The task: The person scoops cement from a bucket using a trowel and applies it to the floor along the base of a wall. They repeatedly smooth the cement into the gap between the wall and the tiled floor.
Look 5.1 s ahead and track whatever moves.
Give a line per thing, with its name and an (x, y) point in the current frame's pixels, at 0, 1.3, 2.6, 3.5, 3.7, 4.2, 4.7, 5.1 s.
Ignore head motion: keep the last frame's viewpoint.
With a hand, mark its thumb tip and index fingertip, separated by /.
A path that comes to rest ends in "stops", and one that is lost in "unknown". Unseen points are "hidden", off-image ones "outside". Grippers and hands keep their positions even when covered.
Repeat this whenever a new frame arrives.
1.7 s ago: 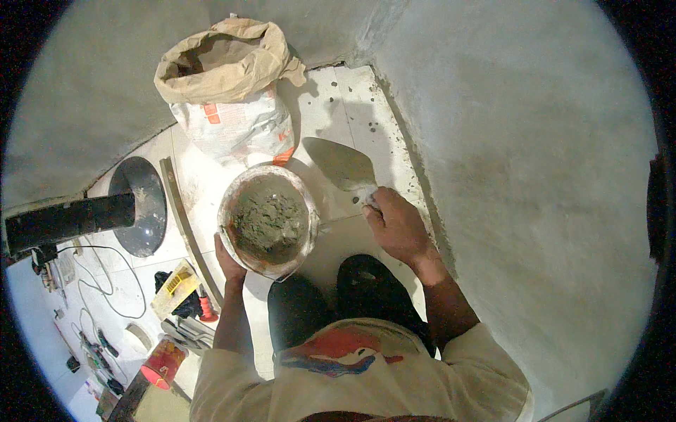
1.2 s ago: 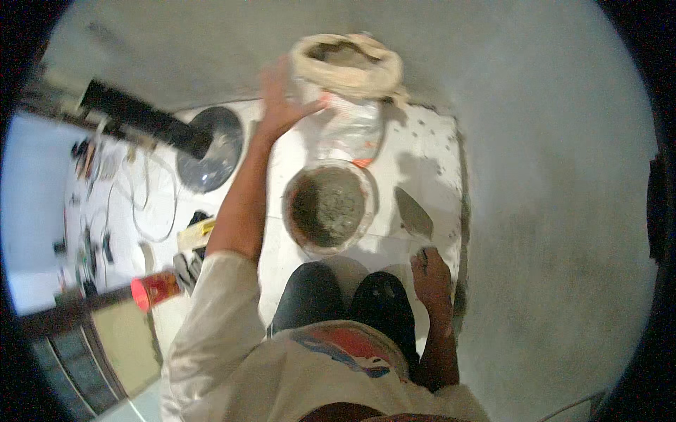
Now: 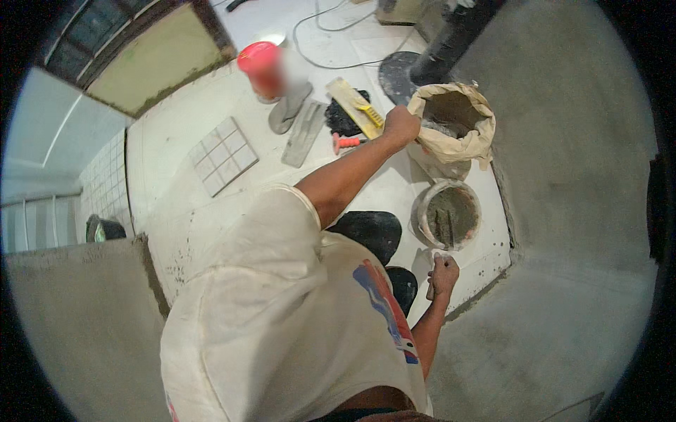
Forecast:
pointed trowel with wooden handle: (444, 238) (478, 269) (482, 274) (463, 271) (457, 239) (444, 235) (439, 225) (444, 220)
open cement bag: (449, 131) (152, 175) (155, 178) (165, 146) stops
left hand: (416, 116)/(407, 119) (129, 192)/(133, 188) (133, 187)/(123, 190) (251, 116)/(246, 102) (389, 199)/(398, 180) (417, 230)/(419, 203) (408, 228)/(415, 199) (407, 198)/(406, 179)
right hand: (437, 254)/(437, 263) (460, 273)/(455, 274) (468, 275)/(464, 277) (454, 293)/(463, 291) (467, 256)/(473, 254) (455, 244)/(457, 245) (450, 241)/(450, 242) (450, 240)/(453, 239)

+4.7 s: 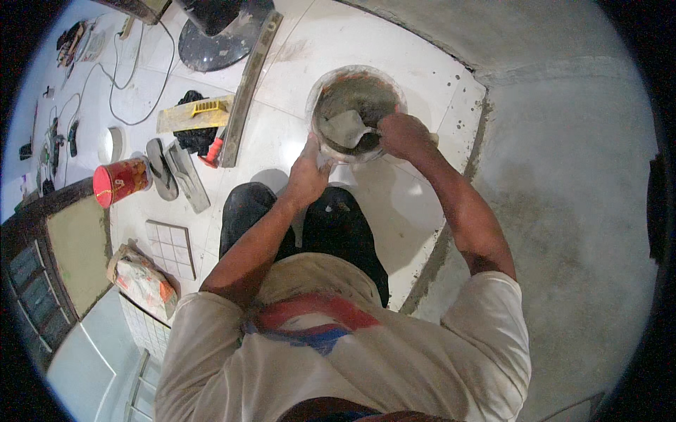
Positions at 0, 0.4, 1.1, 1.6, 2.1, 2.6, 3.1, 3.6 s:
pointed trowel with wooden handle: (357, 131) (358, 121) (452, 91) (450, 60) (447, 61) (450, 58) (373, 133) (349, 131)
left hand: (329, 163)/(310, 132) (302, 138)/(286, 121) (321, 85)/(315, 60) (320, 90)/(308, 64) (319, 92)/(306, 65) (321, 91)/(308, 64) (328, 90)/(315, 61) (330, 87)/(316, 60)
right hand: (384, 136)/(386, 134) (384, 133)/(387, 128) (436, 103)/(433, 107) (441, 53)/(439, 55) (428, 55)/(432, 63) (423, 54)/(424, 59) (399, 144)/(403, 147) (367, 141)/(368, 149)

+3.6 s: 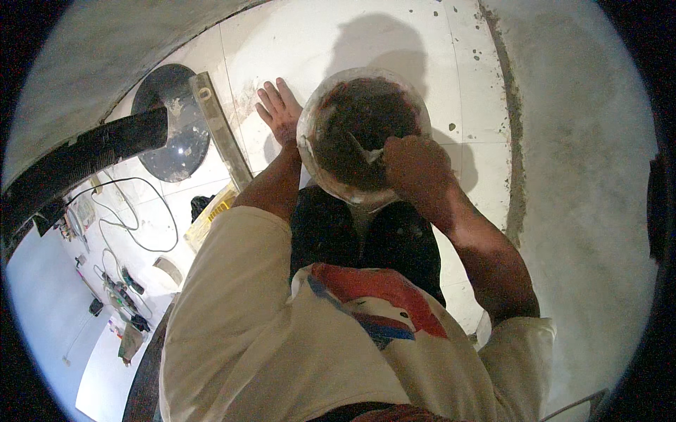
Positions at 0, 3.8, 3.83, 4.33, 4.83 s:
pointed trowel with wooden handle: (369, 154) outside outside (383, 165) (350, 153)
right hand: (395, 155)/(400, 160) outside outside (409, 180)/(413, 177) (370, 168)/(378, 168)

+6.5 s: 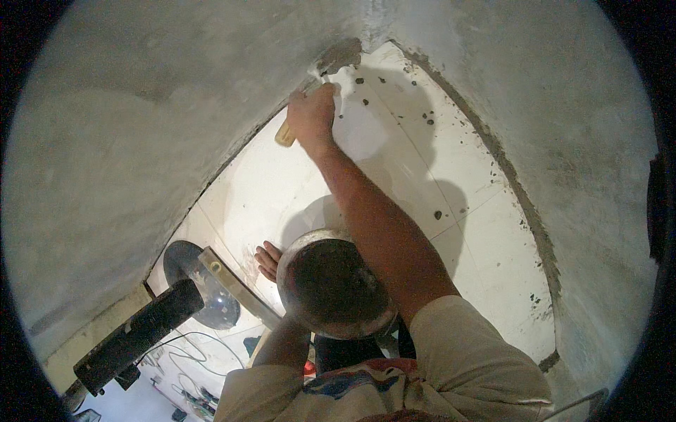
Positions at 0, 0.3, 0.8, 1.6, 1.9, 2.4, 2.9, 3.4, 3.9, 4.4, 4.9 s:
pointed trowel with wooden handle: (322, 72) (339, 78) (344, 66) (319, 79) (325, 69) (298, 88) (321, 84) (308, 96) (333, 103) (392, 171) (399, 193)
left hand: (284, 246)/(263, 241) (283, 246)/(265, 240) (288, 243)/(266, 237) (283, 248)/(263, 242) (285, 244)/(267, 239) (283, 248)/(265, 242) (283, 249)/(264, 244) (289, 247)/(267, 242) (313, 244)/(275, 240) (319, 245)/(282, 240) (293, 250)/(275, 242)
right hand: (294, 95)/(311, 89) (315, 102)/(327, 102) (316, 91)/(326, 88) (292, 103)/(305, 100) (296, 95)/(312, 88) (285, 109)/(301, 104) (289, 110)/(302, 107) (289, 121)/(293, 120) (325, 131)/(335, 131) (399, 202)/(408, 200) (421, 235)/(420, 219)

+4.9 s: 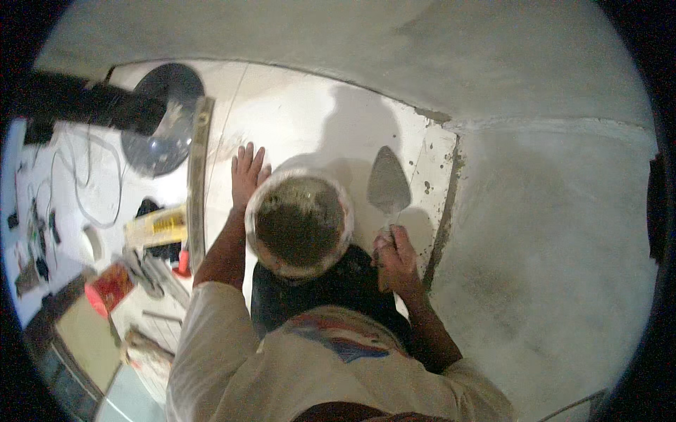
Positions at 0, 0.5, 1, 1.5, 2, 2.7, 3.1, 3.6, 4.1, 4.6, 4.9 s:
pointed trowel with wooden handle: (389, 206) (342, 220) (357, 217) (344, 227) (338, 203) (314, 221) (321, 203) (314, 191) (351, 215) (324, 227) (338, 217)
white bucket of cement: (299, 223) (307, 216) (326, 231) (314, 221) (309, 210) (306, 218) (302, 226) (303, 227) (312, 221) (309, 226) (305, 228)
left hand: (265, 169)/(256, 150) (254, 199)/(270, 188) (288, 198)/(291, 188) (266, 193)/(274, 185) (266, 183)/(277, 179) (286, 166)/(287, 173) (262, 199)/(265, 183) (274, 182)/(277, 172) (286, 178)/(289, 168) (284, 180)/(288, 170) (279, 181)/(283, 171)
right hand: (379, 239)/(384, 230) (374, 228)/(375, 214) (379, 223)/(382, 217) (367, 247)/(372, 241) (345, 205)/(349, 202) (323, 223)/(328, 219) (330, 195)/(335, 192) (330, 199)/(334, 195) (359, 224)/(363, 220) (324, 225)/(329, 235) (343, 219)/(349, 215)

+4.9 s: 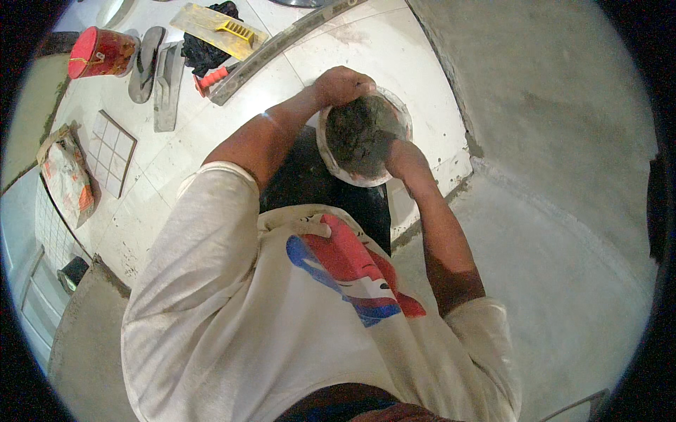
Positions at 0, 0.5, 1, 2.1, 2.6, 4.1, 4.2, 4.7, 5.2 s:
pointed trowel with wooden handle: (380, 150) (363, 149) (383, 162) (370, 131) (380, 116) (376, 125) (371, 126) (361, 139) (443, 148)
white bucket of cement: (363, 135) (363, 136) (367, 136) (356, 104) (356, 104) (361, 108) (367, 110) (375, 118) (345, 103)
left hand: (374, 88)/(373, 86) (372, 90)/(372, 88) (347, 85)/(349, 81) (346, 41)/(344, 37) (310, 70)/(318, 72) (322, 65)/(329, 71) (335, 67)/(341, 78) (353, 72)/(347, 83) (313, 55)/(313, 69)
right hand: (385, 154)/(387, 155) (351, 152)/(350, 162) (381, 165)/(387, 169) (359, 142)/(363, 148) (393, 137)/(395, 135) (391, 138)/(394, 138) (388, 136)/(391, 139) (368, 161)/(373, 155) (435, 170)/(445, 165)

